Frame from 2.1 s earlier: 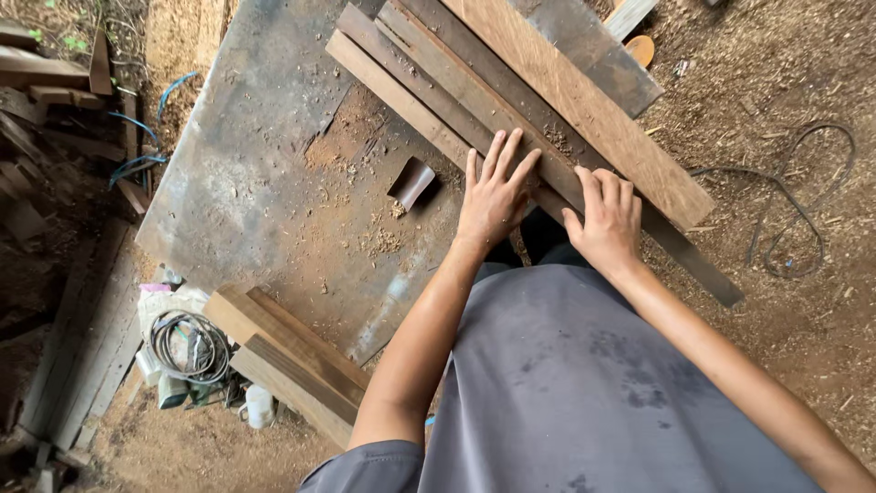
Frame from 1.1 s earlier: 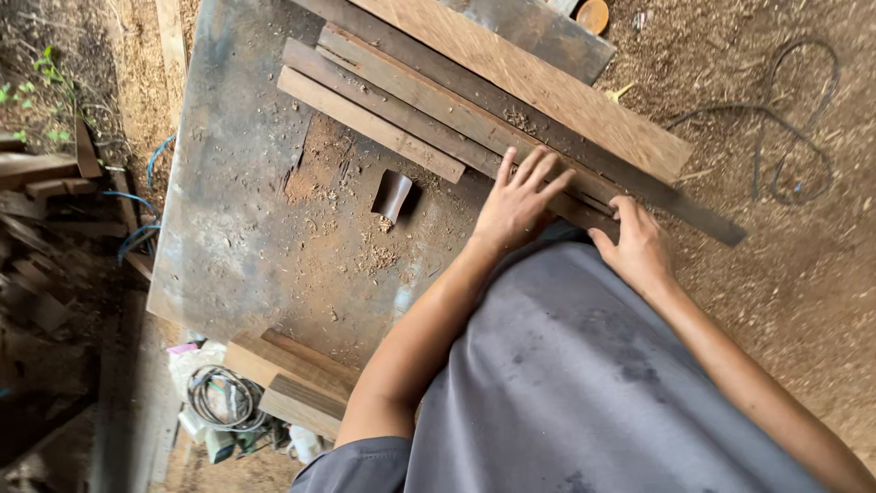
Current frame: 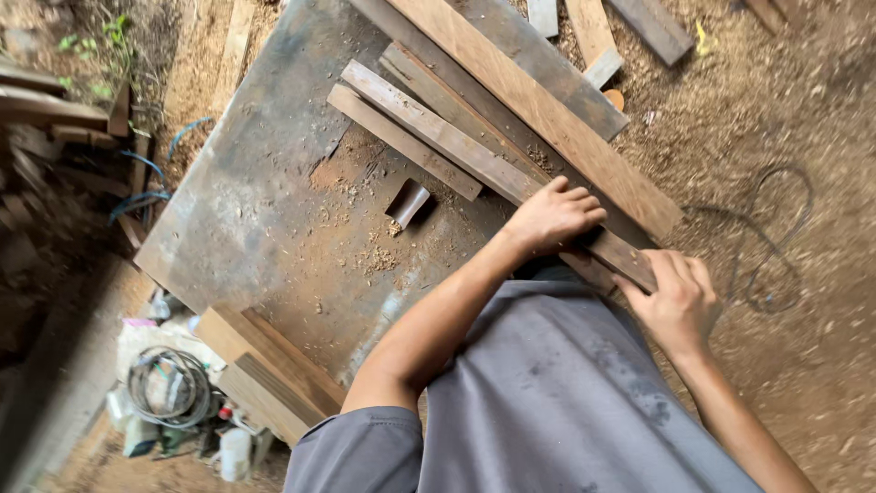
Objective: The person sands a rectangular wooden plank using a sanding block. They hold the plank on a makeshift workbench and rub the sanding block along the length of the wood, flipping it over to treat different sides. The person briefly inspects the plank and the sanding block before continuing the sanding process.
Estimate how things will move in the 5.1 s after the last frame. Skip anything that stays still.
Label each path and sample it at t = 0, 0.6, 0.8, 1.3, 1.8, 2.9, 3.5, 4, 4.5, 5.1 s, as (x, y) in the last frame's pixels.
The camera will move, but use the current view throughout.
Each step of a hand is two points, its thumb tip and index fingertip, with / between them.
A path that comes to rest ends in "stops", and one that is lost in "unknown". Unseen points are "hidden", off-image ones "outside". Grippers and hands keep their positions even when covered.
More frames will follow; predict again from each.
long dark brown wooden plank: (495, 173) (400, 265) (409, 264) (416, 233) (438, 222) (423, 230) (426, 229) (428, 224) (417, 211) (415, 243)
curled dark sandpaper piece: (408, 203) (408, 203) (408, 203) (408, 203) (398, 184) (405, 241) (429, 203) (430, 200) (396, 227) (398, 262)
left hand: (583, 230)/(595, 218) (511, 257)/(479, 231) (491, 231)/(467, 218) (478, 211)/(433, 169) (434, 259)/(400, 218) (420, 281)/(388, 250) (417, 285)/(389, 248) (421, 281)/(391, 243) (401, 265)/(385, 244) (409, 282)/(394, 263)
right hand: (617, 279)/(643, 254) (548, 247)/(553, 204) (525, 227)/(504, 174) (502, 175)/(454, 144) (414, 202)/(392, 188) (402, 265)/(393, 258) (413, 226)/(407, 219) (419, 218)/(413, 210) (385, 253)/(376, 243) (388, 283)/(378, 278)

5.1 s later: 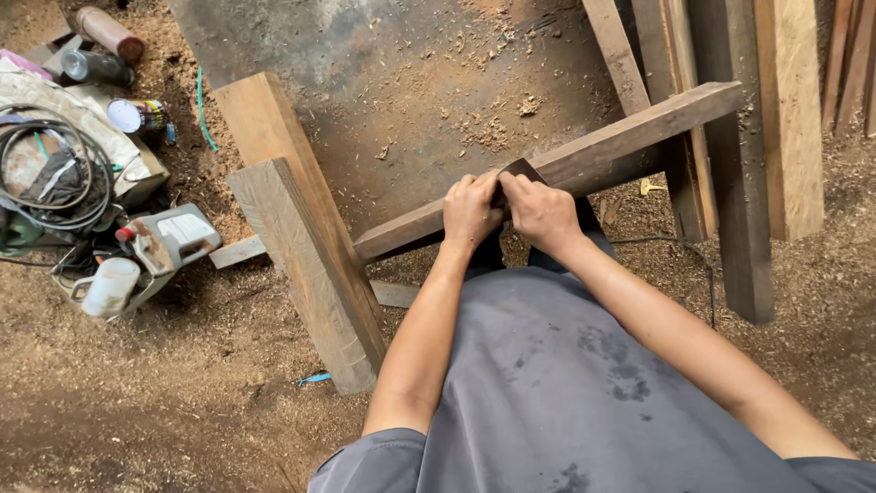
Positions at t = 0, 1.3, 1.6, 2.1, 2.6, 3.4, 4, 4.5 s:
long dark brown wooden plank: (553, 167) (551, 179) (557, 177) (560, 174) (554, 174) (545, 152) (538, 136) (540, 135)
curled dark sandpaper piece: (517, 175) (576, 151) (628, 127) (600, 140) (574, 152) (693, 87) (677, 64) (619, 76)
left hand: (497, 202)/(499, 173) (512, 210)/(515, 177) (515, 210)/(511, 178) (516, 207)/(512, 181) (514, 201)/(510, 178) (525, 183)/(508, 144) (508, 172)/(516, 115) (508, 175)/(520, 113)
right hand: (511, 192)/(504, 178) (557, 163)/(555, 149) (613, 138)/(613, 128) (591, 158)/(583, 143) (570, 171)/(563, 160) (659, 102)/(660, 94) (638, 79)/(636, 80) (607, 107)/(596, 95)

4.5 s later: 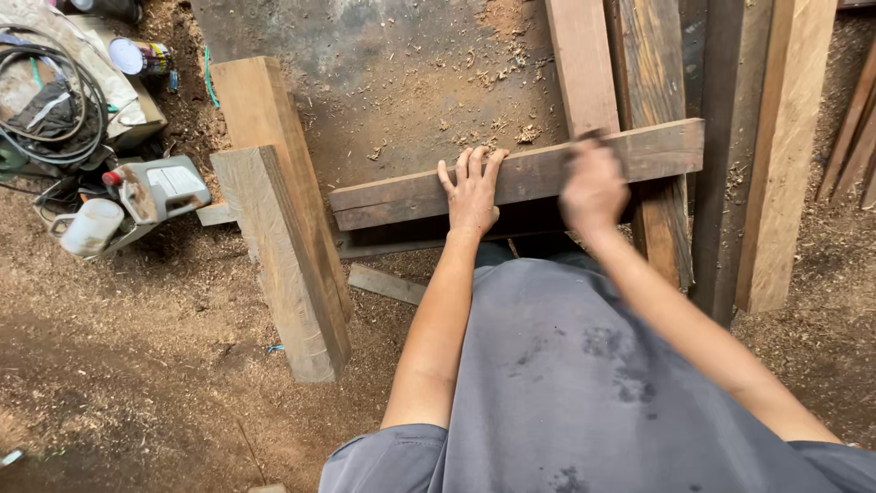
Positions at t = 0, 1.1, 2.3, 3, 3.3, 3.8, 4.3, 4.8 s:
long dark brown wooden plank: (520, 175) (517, 181) (470, 241) (557, 205) (568, 222) (581, 255) (564, 226) (567, 233)
curled dark sandpaper piece: (593, 144) (600, 165) (706, 312) (597, 217) (615, 212) (656, 208) (428, 337) (427, 368)
left hand: (485, 206)/(503, 151) (536, 199)/(559, 147) (583, 262)/(534, 183) (513, 203)/(484, 168) (512, 315)/(421, 220) (530, 306)/(506, 245) (449, 260)/(460, 205) (444, 250)/(495, 211)
right hand: (583, 166)/(575, 151) (594, 177)/(595, 168) (722, 310)/(762, 299) (598, 224)/(552, 181) (613, 229)/(577, 189) (634, 239)/(616, 192) (426, 384)/(407, 302) (423, 408)/(392, 331)

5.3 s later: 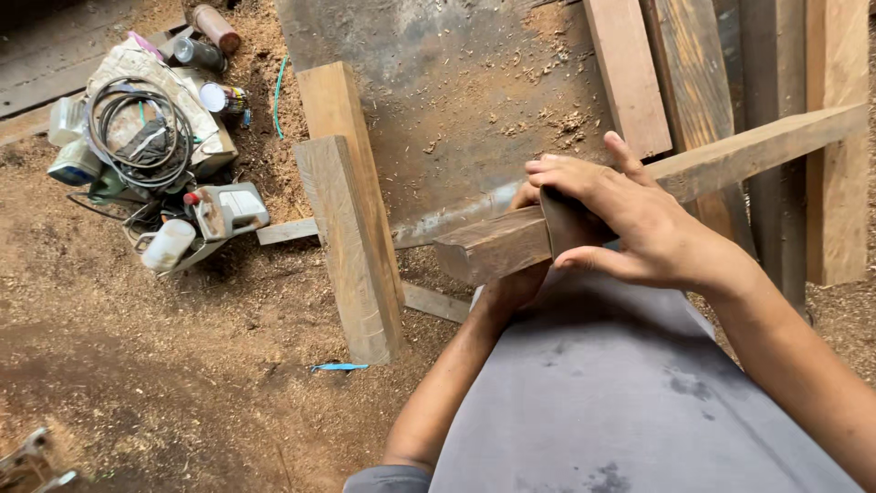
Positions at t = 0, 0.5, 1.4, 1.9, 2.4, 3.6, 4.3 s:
long dark brown wooden plank: (643, 192) (651, 178) (647, 178) (664, 172) (655, 176) stops
curled dark sandpaper piece: (569, 223) (478, 271) (523, 224) (564, 205) (510, 241) (522, 252) (503, 255)
left hand: (556, 228)/(560, 195) (542, 232)/(553, 202) (546, 220)/(551, 186) (541, 198)/(556, 184) (548, 209)/(560, 181) (536, 198)/(559, 173) (519, 205)/(550, 178)
right hand: (545, 265)/(525, 169) (493, 316)/(453, 224) (519, 257)/(500, 180) (553, 206)/(536, 148) (519, 268)/(485, 207) (514, 296)/(495, 205) (507, 297)/(477, 214)

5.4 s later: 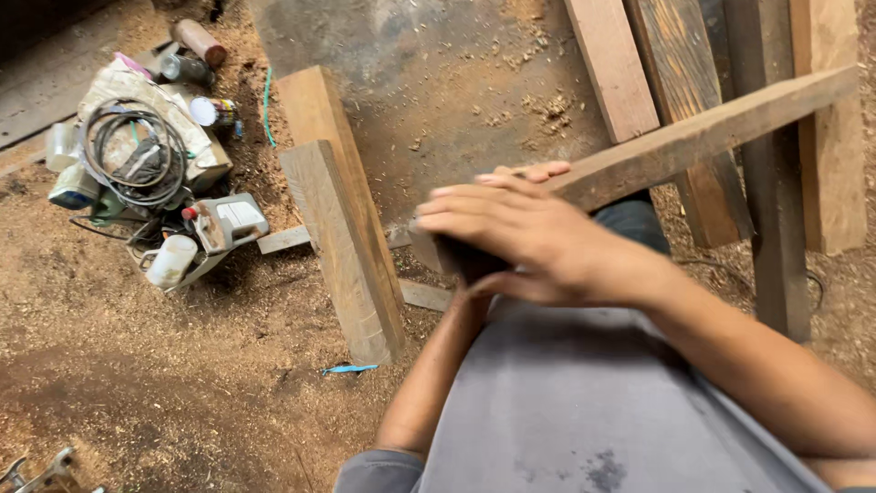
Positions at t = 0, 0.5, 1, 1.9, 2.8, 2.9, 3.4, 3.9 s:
long dark brown wooden plank: (635, 164) (634, 174) (633, 171) (624, 177) (621, 178) (621, 173) (628, 167) (652, 161)
curled dark sandpaper piece: (469, 257) (475, 253) (517, 242) (605, 165) (500, 239) (454, 295) (536, 221) (551, 218)
left hand: (527, 223)/(526, 190) (481, 217)/(504, 177) (531, 233)/(515, 197) (554, 222)/(538, 189) (491, 232)/(504, 191) (503, 235)/(509, 192) (522, 250)/(533, 186) (507, 255)/(528, 188)
right hand: (482, 295)/(436, 221) (483, 291)/(441, 215) (512, 278)/(488, 189) (606, 185)/(583, 116) (492, 277)/(473, 185) (469, 328)/(433, 236) (540, 258)/(515, 169) (541, 266)/(509, 164)

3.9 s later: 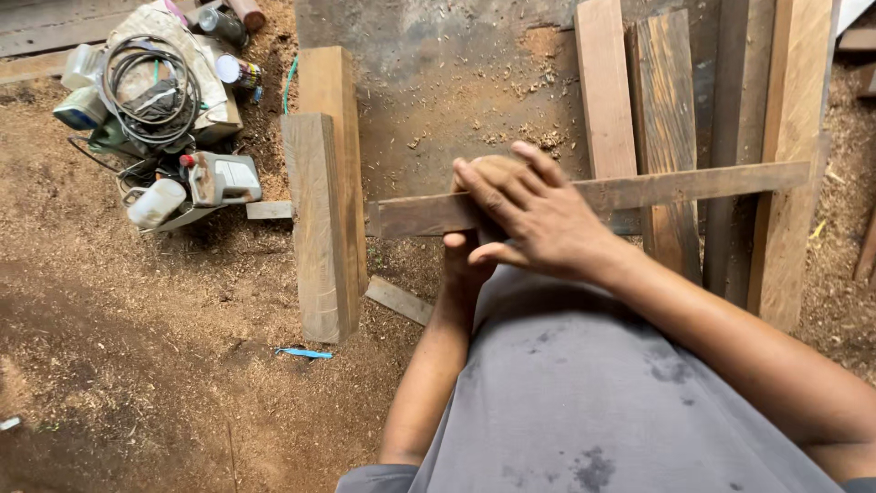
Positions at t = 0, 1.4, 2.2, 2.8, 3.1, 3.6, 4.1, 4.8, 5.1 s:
long dark brown wooden plank: (589, 196) (591, 189) (591, 189) (595, 191) (585, 185) (592, 193) (566, 191) (450, 227) (449, 218)
curled dark sandpaper piece: (493, 222) (552, 181) (572, 202) (568, 205) (551, 205) (554, 195) (544, 186) (457, 199) (448, 198)
left hand: (446, 244)/(484, 194) (458, 229)/(493, 180) (479, 227)/(495, 190) (479, 233)/(508, 193) (471, 227)/(508, 190) (478, 232)/(502, 189) (428, 221)/(452, 180) (333, 210)/(365, 210) (343, 208)/(377, 211)
right hand: (474, 264)/(467, 164) (521, 228)/(527, 141) (545, 245)/(549, 147) (535, 249)/(547, 168) (523, 249)/(542, 162) (522, 240)/(529, 146) (524, 227)/(519, 149) (440, 219)/(443, 189) (434, 198)/(448, 185)

